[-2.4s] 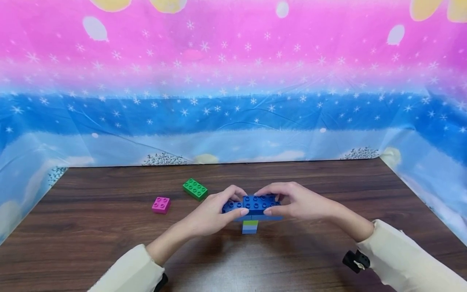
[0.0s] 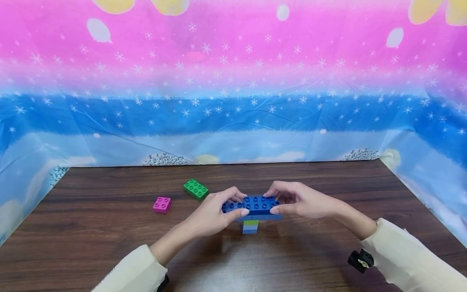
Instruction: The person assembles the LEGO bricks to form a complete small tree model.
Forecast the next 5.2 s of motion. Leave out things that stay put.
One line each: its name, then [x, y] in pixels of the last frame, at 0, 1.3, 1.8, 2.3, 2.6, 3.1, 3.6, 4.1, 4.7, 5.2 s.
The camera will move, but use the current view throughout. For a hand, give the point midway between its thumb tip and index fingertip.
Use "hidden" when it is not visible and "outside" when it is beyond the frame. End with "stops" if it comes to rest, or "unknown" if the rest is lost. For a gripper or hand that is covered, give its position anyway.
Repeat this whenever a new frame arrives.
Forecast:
small dark blue square brick: hidden [210, 211] [210, 211] [209, 208] [207, 208] [207, 193] [222, 194] [234, 203] stops
left hand: [243, 202] [216, 195] [209, 201] [209, 205] [206, 203] [206, 190] [219, 192] [232, 201] stops

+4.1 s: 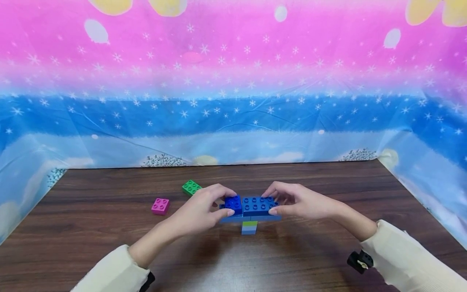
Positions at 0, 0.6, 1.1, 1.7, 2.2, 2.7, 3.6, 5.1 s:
left hand: [230, 201] [233, 202] [233, 202] [234, 202] [234, 202] [234, 203] [231, 197] [195, 191]

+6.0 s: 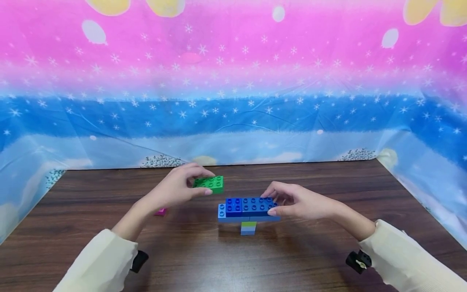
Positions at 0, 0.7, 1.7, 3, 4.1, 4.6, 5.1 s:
green rectangular brick: [209, 184] [244, 197] [249, 198] stops
left hand: [210, 184] [244, 195] stops

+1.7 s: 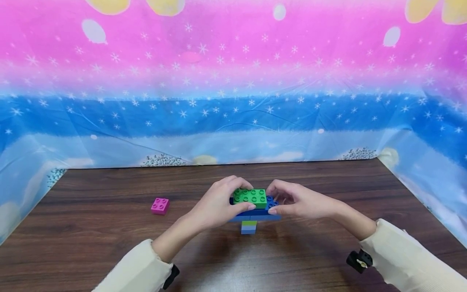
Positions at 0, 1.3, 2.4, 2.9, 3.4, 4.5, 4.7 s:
left hand: [248, 195] [245, 195] [246, 195] [246, 194] [247, 195] [238, 201] [238, 201]

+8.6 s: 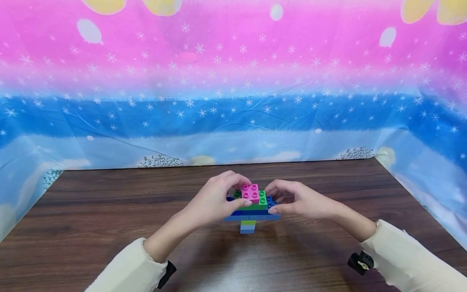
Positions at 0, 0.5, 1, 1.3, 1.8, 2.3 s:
light blue and lime LEGO tree base: [248, 221] [248, 220] [248, 221] [248, 221] [245, 217] [245, 210]
long dark blue brick: [258, 212] [258, 212] [258, 212] [258, 212] [256, 206] [251, 192]
small dark blue square brick: [235, 213] [235, 213] [236, 214] [228, 202] [227, 200] [230, 193]
green rectangular brick: [256, 206] [257, 206] [256, 206] [251, 207] [246, 199] [243, 184]
pink square brick: [250, 193] [250, 193] [250, 193] [250, 194] [246, 187] [242, 174]
left hand: [245, 192] [246, 192] [246, 192] [241, 194] [227, 196] [222, 193]

